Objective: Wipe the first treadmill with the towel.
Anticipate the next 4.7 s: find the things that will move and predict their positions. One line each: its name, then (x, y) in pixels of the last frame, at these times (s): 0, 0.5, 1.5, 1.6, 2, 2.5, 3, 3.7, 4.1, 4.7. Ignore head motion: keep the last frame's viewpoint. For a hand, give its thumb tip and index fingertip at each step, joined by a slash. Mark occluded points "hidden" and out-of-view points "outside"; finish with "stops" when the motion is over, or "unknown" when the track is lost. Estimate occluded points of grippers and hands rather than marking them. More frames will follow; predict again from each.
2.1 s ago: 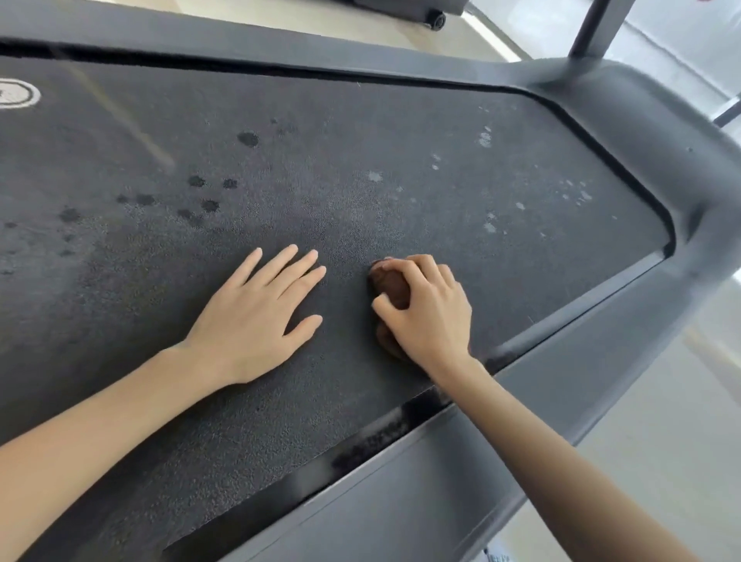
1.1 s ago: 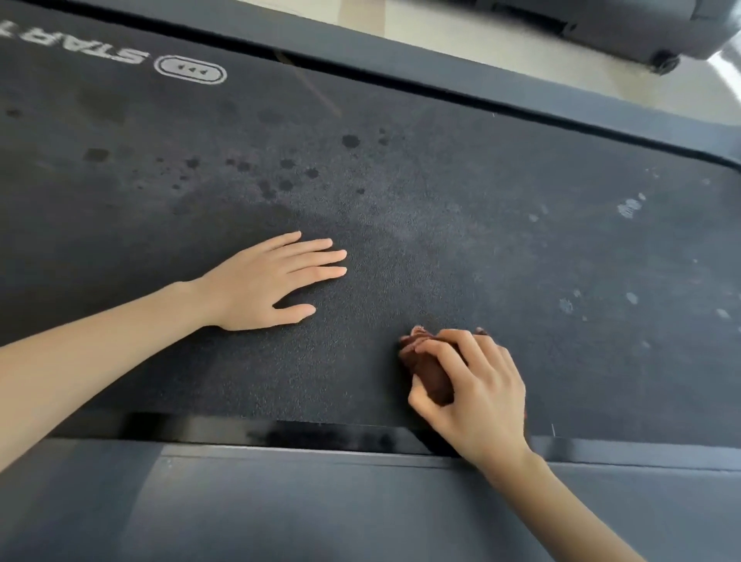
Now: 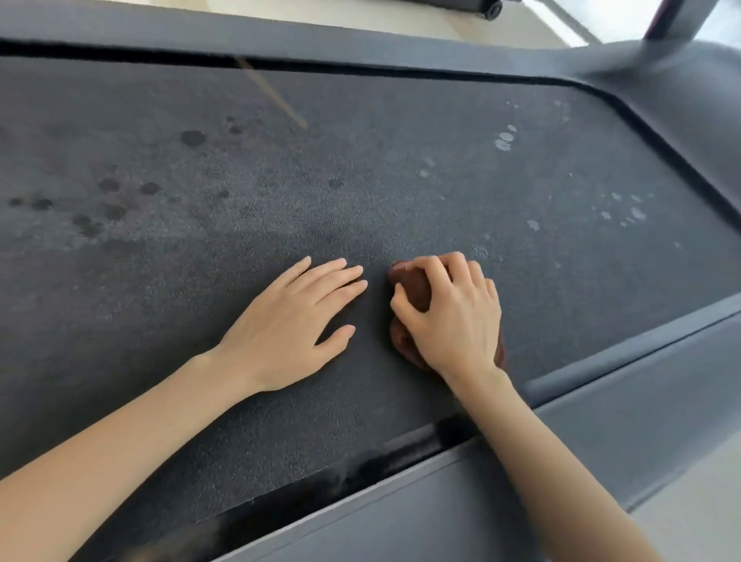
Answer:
brown towel: (428, 313) (431, 334) (460, 377) (459, 370) (517, 251) (505, 276) (528, 242) (598, 274) (564, 327) (509, 342)
left hand: (353, 324)/(363, 279) (353, 323)/(363, 279) (352, 326)/(357, 287) (352, 329)/(357, 289) (429, 315)/(432, 267) (432, 311)/(431, 276) (434, 312)/(430, 276) (432, 313)/(429, 279) (431, 313)/(429, 277) (428, 314)/(424, 281)
right hand: (402, 283)/(414, 274) (408, 316)/(414, 303) (442, 365)/(441, 342) (443, 353)/(439, 330) (501, 231)/(501, 217) (476, 264)/(481, 250) (505, 217)/(512, 210) (575, 260)/(582, 249) (550, 313)/(542, 295) (490, 333)/(484, 312)

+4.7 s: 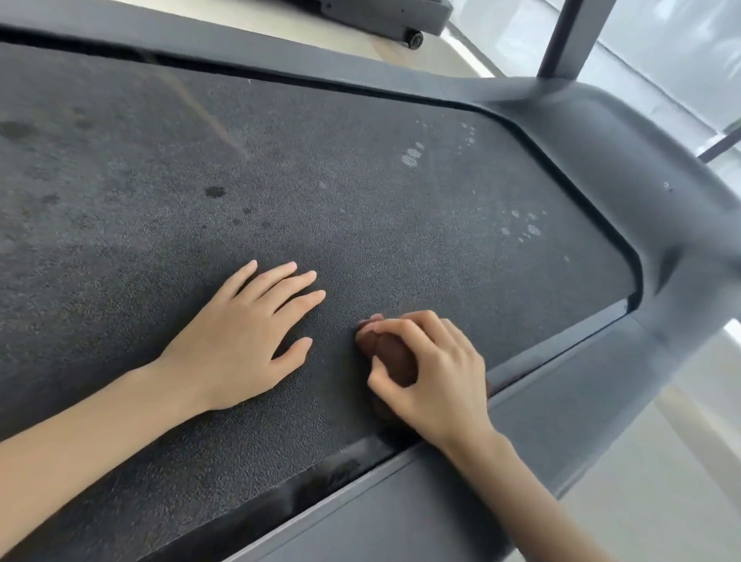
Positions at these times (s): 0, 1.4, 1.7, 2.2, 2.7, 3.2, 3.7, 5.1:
brown towel: (397, 365) (562, 288) (546, 308) (591, 275) (586, 269) (535, 270) (567, 242) (547, 258)
left hand: (309, 339)/(313, 300) (481, 301)/(486, 263) (497, 300)/(492, 269) (499, 301)/(492, 274) (488, 289)/(488, 268) stops
right hand: (377, 357)/(372, 333) (551, 275)/(551, 264) (535, 300)/(534, 283) (575, 265)/(579, 256) (575, 256)/(579, 248) (525, 268)/(521, 247) (557, 232)/(563, 223) (537, 254)/(537, 239)

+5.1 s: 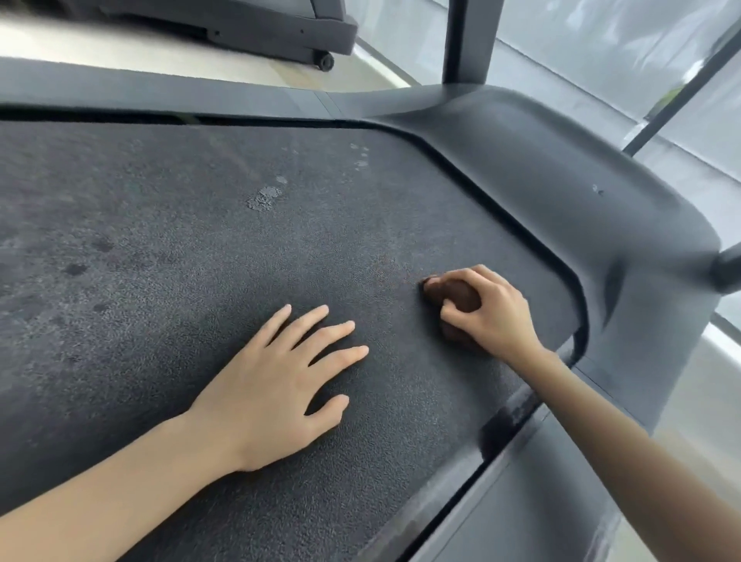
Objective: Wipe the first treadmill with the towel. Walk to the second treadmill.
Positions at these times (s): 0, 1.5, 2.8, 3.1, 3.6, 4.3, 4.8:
brown towel: (457, 307) outside hidden hidden hidden hidden hidden
left hand: (345, 395)/(360, 352) outside unknown
right hand: (444, 304)/(442, 283) outside unknown

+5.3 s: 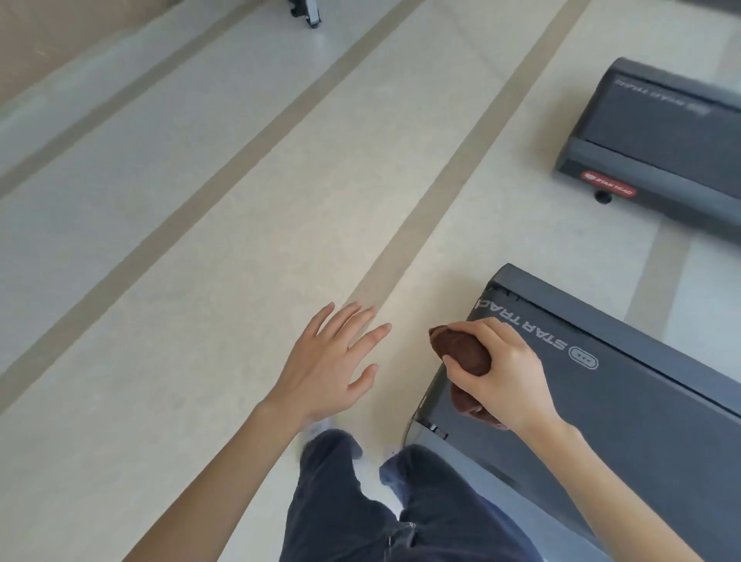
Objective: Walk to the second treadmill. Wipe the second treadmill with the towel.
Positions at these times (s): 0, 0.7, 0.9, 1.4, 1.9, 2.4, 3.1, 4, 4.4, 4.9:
brown towel: (469, 370) (403, 291) (436, 274) (538, 234) (563, 172) (561, 144) (640, 186) (558, 285) (513, 325) (503, 338)
left hand: (372, 362)/(380, 331) (341, 240)/(370, 227) (383, 227)/(414, 218) (494, 171)/(523, 176) (545, 117)/(576, 123) (594, 101)/(611, 122) (713, 160)/(729, 180) (602, 291)/(598, 304) (549, 337)/(544, 351) (541, 345)/(536, 360)
right hand: (450, 361)/(449, 333) (399, 276)/(412, 258) (437, 260)/(454, 246) (542, 223)/(565, 212) (574, 167)/(600, 164) (574, 146)/(598, 147) (653, 194)/(673, 202) (565, 292)/(565, 299) (520, 330)/(516, 337) (512, 344)/(508, 350)

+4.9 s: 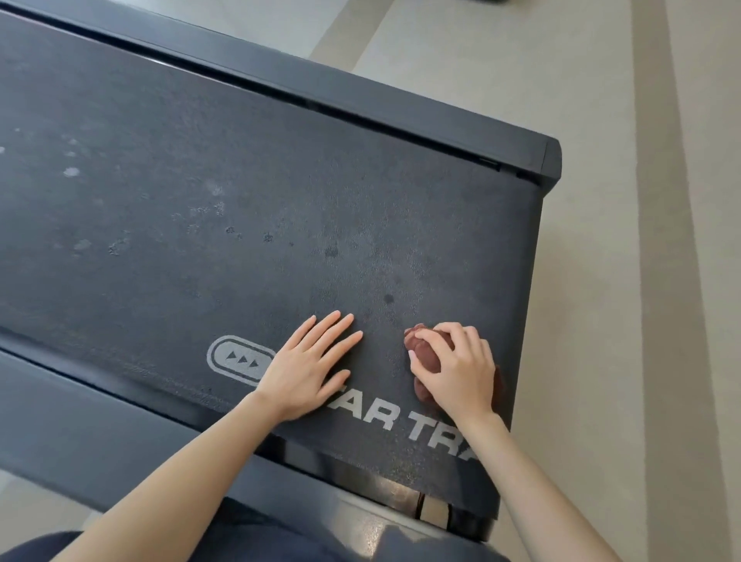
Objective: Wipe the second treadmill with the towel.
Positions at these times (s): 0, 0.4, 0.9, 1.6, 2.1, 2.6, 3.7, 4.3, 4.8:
brown towel: (440, 364) (443, 279) (422, 420) (386, 254) (345, 297) (322, 200) (278, 235) (307, 377) (235, 276)
left hand: (348, 367)/(356, 330) (347, 367)/(356, 329) (343, 363)/(351, 326) (322, 351)/(330, 317) (273, 329)/(260, 297) (275, 331)/(262, 298) (238, 346)/(226, 317) (185, 354)/(160, 320) (180, 356)/(159, 321)
right hand: (414, 355)/(424, 337) (416, 263)/(427, 252) (386, 422)/(390, 401) (359, 242)/(370, 231) (319, 293)/(323, 278) (293, 191)/(301, 179) (244, 233)/(255, 219) (273, 385)/(276, 366) (198, 277)/(206, 260)

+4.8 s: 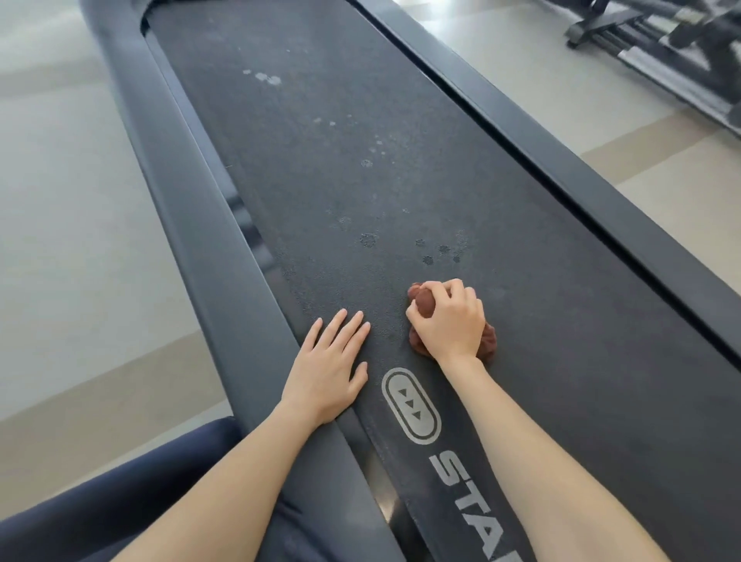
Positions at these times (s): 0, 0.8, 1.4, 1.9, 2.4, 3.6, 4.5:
brown towel: (441, 322) (384, 296) (359, 365) (372, 327) (462, 291) (430, 235) (353, 254)
left hand: (364, 360)/(366, 319) (322, 334)/(329, 301) (305, 310)/(303, 270) (305, 311)/(303, 273) (324, 304)/(333, 269) (310, 255)/(334, 236) (278, 213)/(305, 196)
right hand: (414, 303)/(426, 293) (356, 281)/(368, 271) (328, 351)/(338, 337) (345, 309)/(357, 298) (441, 271)/(453, 266) (413, 208)/(430, 205) (339, 232)/(353, 227)

